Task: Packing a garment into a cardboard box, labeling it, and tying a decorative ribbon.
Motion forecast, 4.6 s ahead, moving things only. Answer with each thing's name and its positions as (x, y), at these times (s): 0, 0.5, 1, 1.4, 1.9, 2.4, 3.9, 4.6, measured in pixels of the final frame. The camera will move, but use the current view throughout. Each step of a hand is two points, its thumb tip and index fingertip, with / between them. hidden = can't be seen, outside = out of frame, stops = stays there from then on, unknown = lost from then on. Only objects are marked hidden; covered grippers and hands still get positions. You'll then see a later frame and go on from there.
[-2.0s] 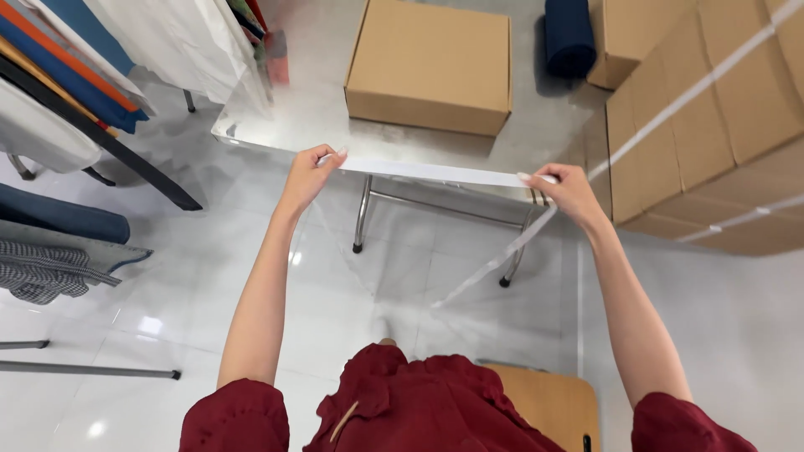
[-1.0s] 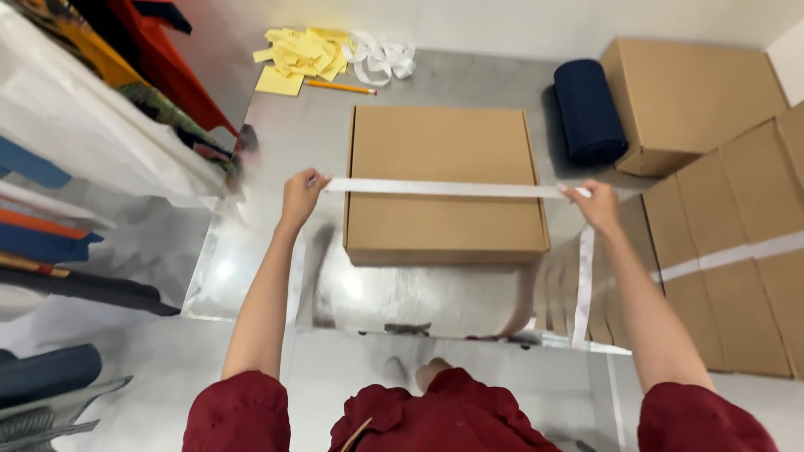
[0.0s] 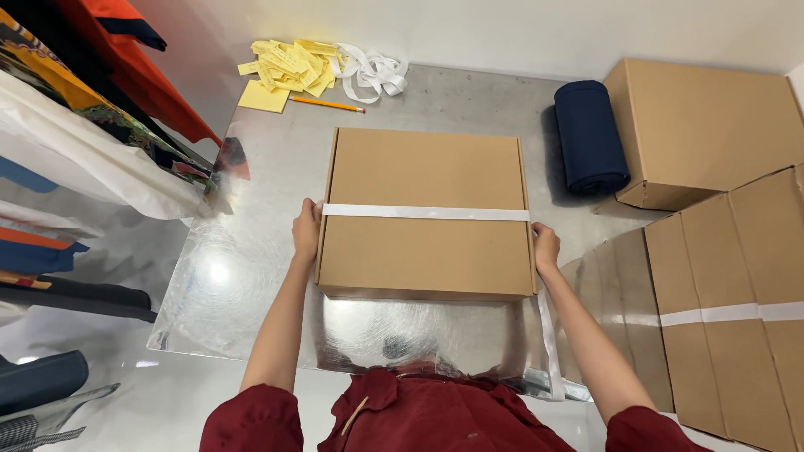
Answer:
white ribbon: (427, 212) (434, 159) (514, 204) (490, 191) (431, 182) (452, 190) (447, 200) (442, 207)
flat cardboard mailer box: (426, 212) (442, 198) (443, 116) (443, 115) (443, 116) (447, 134) (444, 144) (446, 156)
left hand: (319, 202)/(319, 215) (327, 205)/(327, 193) (329, 163)/(334, 161) (359, 166)/(359, 165) (428, 168)/(430, 167) (452, 178)/(456, 181) (456, 187)/(457, 179) (451, 191)/(451, 182)
right hand: (529, 225)/(524, 229) (536, 206)/(529, 201) (528, 166)/(520, 160) (495, 168)/(488, 164) (464, 170)/(460, 168) (453, 172)/(452, 173) (456, 186)/(464, 143) (483, 132)/(475, 126)

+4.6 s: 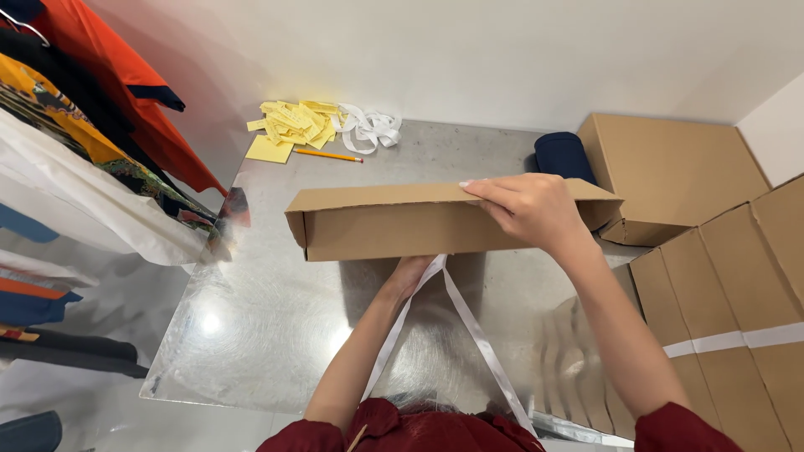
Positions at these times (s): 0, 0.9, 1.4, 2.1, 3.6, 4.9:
white ribbon: (441, 262) (438, 297) (423, 220) (431, 281) (437, 231) (438, 215)
flat cardboard mailer box: (446, 220) (436, 241) (435, 257) (439, 230) (431, 171) (421, 160)
left hand: (449, 247)/(449, 238) (440, 266)/(441, 258) (434, 283)/(434, 274) (440, 265)/(440, 254) (446, 217)/(446, 212) (436, 207)/(437, 205)
right hand: (479, 198)/(472, 193) (468, 221)/(469, 220) (464, 249)/(469, 249) (468, 209)/(457, 209) (435, 238)/(432, 235) (514, 296)/(530, 262)

